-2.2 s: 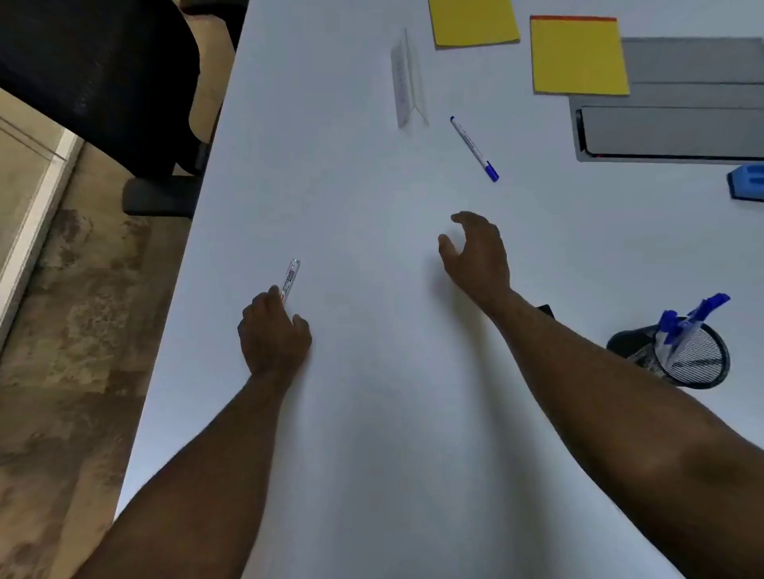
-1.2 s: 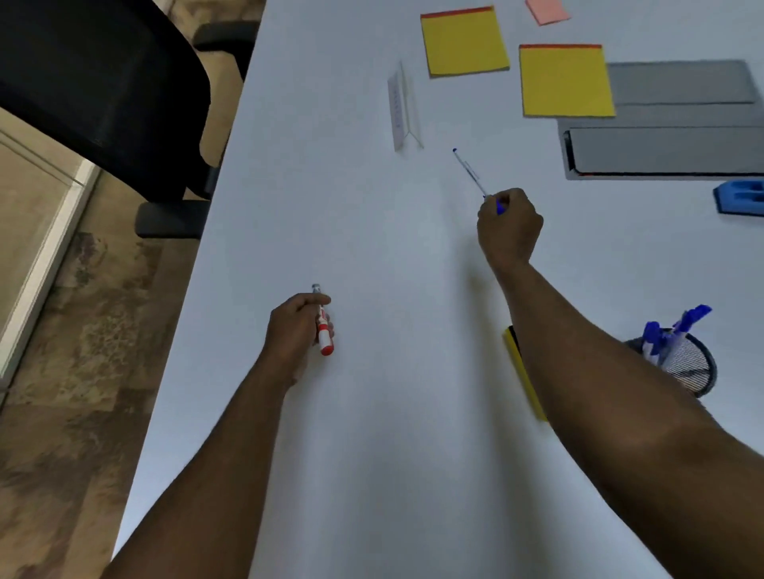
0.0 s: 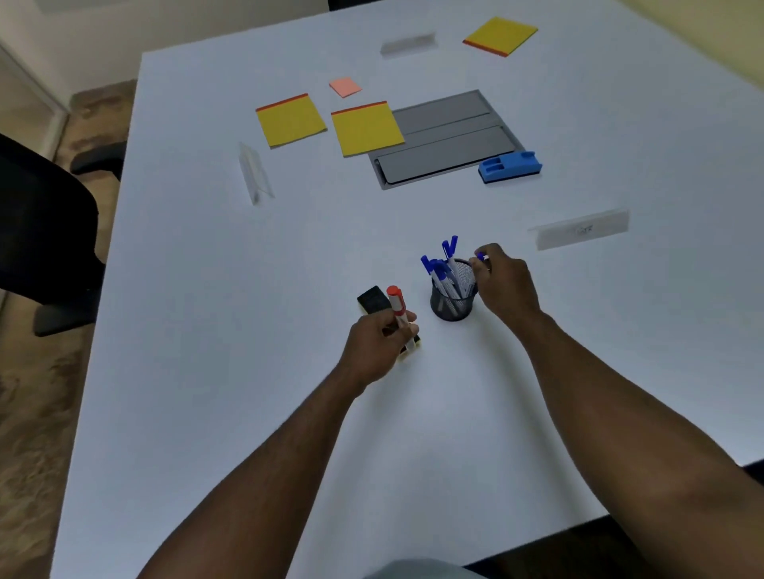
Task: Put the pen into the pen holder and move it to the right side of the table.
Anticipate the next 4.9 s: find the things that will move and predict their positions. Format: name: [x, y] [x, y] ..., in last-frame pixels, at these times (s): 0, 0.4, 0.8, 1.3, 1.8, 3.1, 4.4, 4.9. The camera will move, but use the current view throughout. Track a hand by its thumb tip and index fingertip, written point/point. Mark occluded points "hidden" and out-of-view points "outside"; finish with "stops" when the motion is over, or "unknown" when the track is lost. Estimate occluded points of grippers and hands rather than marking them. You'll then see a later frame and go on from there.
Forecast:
white marker with red cap: [400, 315] [432, 293] [475, 264] [450, 274] [443, 281] [443, 281] hidden outside
black mesh pen holder with pens: [454, 291] [454, 291] [454, 291] [454, 291] [458, 287] [509, 508] hidden hidden
left hand: [411, 324]/[412, 319] [443, 300]/[435, 302] [463, 318]/[445, 289] [450, 337]/[443, 292] [449, 336]/[445, 290] [508, 567]/[485, 454] unknown
right hand: [475, 261]/[482, 258] [439, 283]/[438, 277] [474, 249]/[483, 246] [459, 272]/[470, 263] [443, 306]/[482, 268] [480, 552]/[553, 478] unknown

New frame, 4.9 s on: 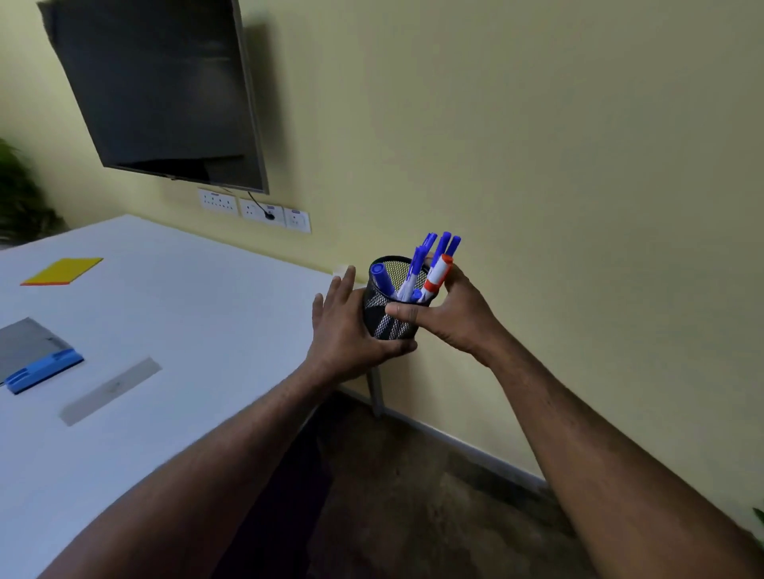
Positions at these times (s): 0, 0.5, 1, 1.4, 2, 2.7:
white marker with red cap: [434, 281] [379, 273] [340, 281] [317, 280] [283, 256] [283, 249]
white pen with blue cap: [437, 255] [377, 247] [337, 260] [313, 263] [281, 246] [282, 243]
black mesh pen holder with pens: [395, 298] [358, 266] [327, 277] [308, 272] [276, 255] [277, 256]
left hand: [412, 338]/[377, 285] [372, 294]/[346, 271] [342, 291]/[315, 282] [306, 298]/[281, 298] [299, 313]/[259, 315] [300, 312]/[259, 313]
right hand: [387, 306]/[414, 275] [354, 270]/[369, 249] [327, 275]/[327, 259] [305, 279]/[308, 265] [269, 259]/[279, 249] [271, 263]/[290, 250]

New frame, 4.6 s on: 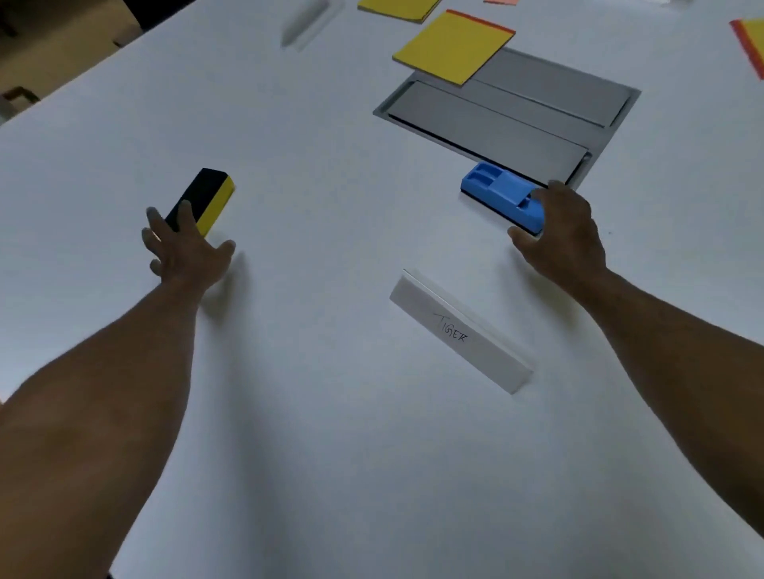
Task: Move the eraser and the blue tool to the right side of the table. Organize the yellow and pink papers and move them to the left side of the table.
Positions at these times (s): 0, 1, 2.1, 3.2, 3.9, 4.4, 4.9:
yellow and black eraser: [201, 204] [206, 235] outside outside outside outside outside
blue plastic eraser tool: [506, 198] [626, 289] outside outside stops
left hand: [231, 245]/[182, 208] [170, 225]/[128, 228] outside outside outside outside outside
right hand: [508, 232]/[536, 194] [639, 339]/[682, 323] outside outside outside outside outside

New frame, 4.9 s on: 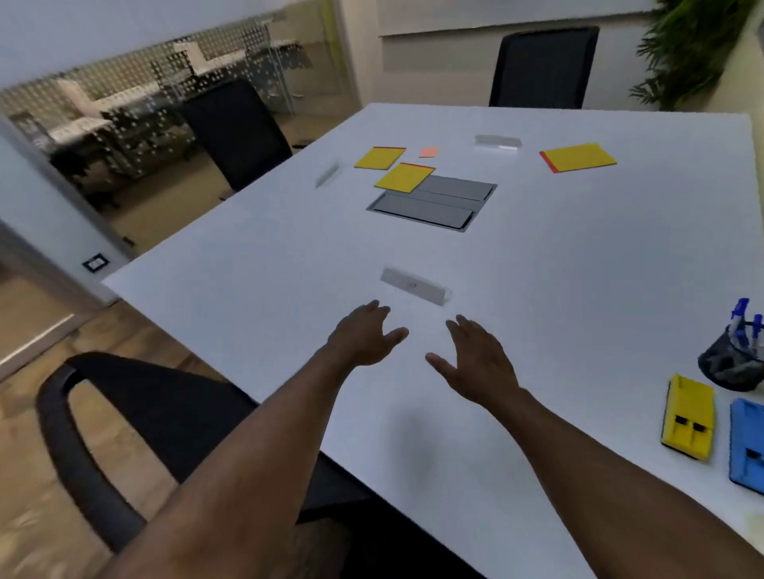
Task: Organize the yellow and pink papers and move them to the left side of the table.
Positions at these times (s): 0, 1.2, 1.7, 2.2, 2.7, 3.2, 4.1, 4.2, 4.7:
left hand: [405, 327]/[385, 302] outside outside outside outside [26, 172]/[24, 167] [164, 116]/[167, 113] [176, 111]/[178, 108] [229, 86]/[232, 83]
right hand: [430, 352]/[453, 320] outside outside outside outside [29, 164]/[49, 156] [162, 106]/[179, 103] [175, 100]/[191, 98] [227, 78]/[240, 76]

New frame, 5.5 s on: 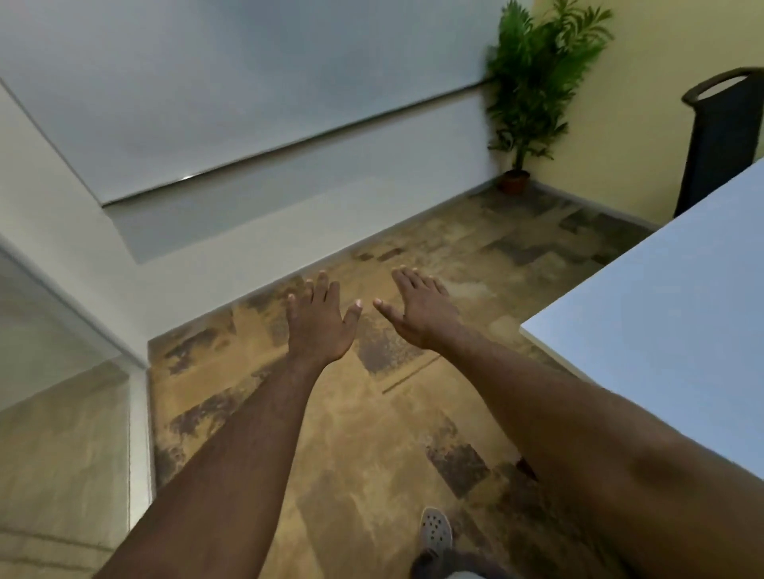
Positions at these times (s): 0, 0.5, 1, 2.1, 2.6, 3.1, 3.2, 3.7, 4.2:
left hand: [358, 298]/[335, 276] [424, 201]/[411, 189] [518, 146]/[515, 139] outside outside outside outside outside outside
right hand: [380, 294]/[398, 264] [440, 191]/[457, 183] [525, 136]/[549, 136] outside outside outside outside outside outside

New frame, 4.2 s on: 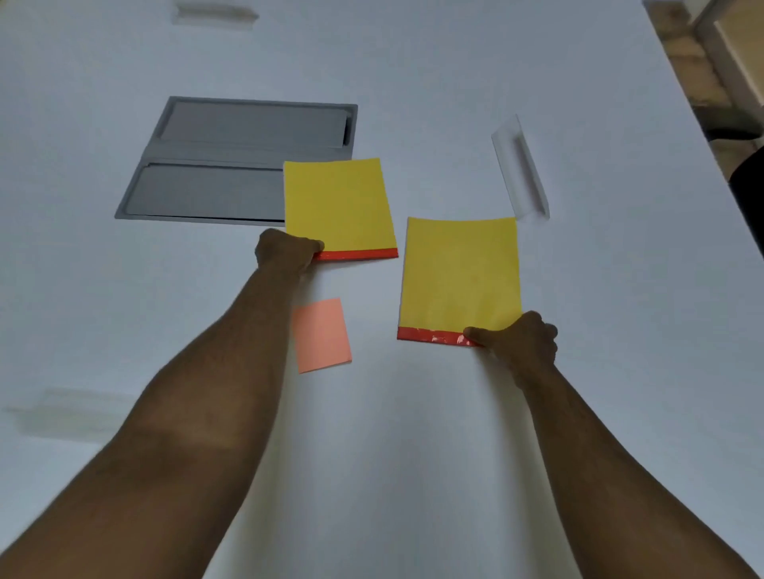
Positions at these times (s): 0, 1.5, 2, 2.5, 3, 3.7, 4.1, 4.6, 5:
yellow notepad with red binding: [339, 209] hidden hidden hidden hidden hidden outside outside outside
yellow notepad with red binding: [461, 282] hidden hidden hidden hidden outside outside outside outside

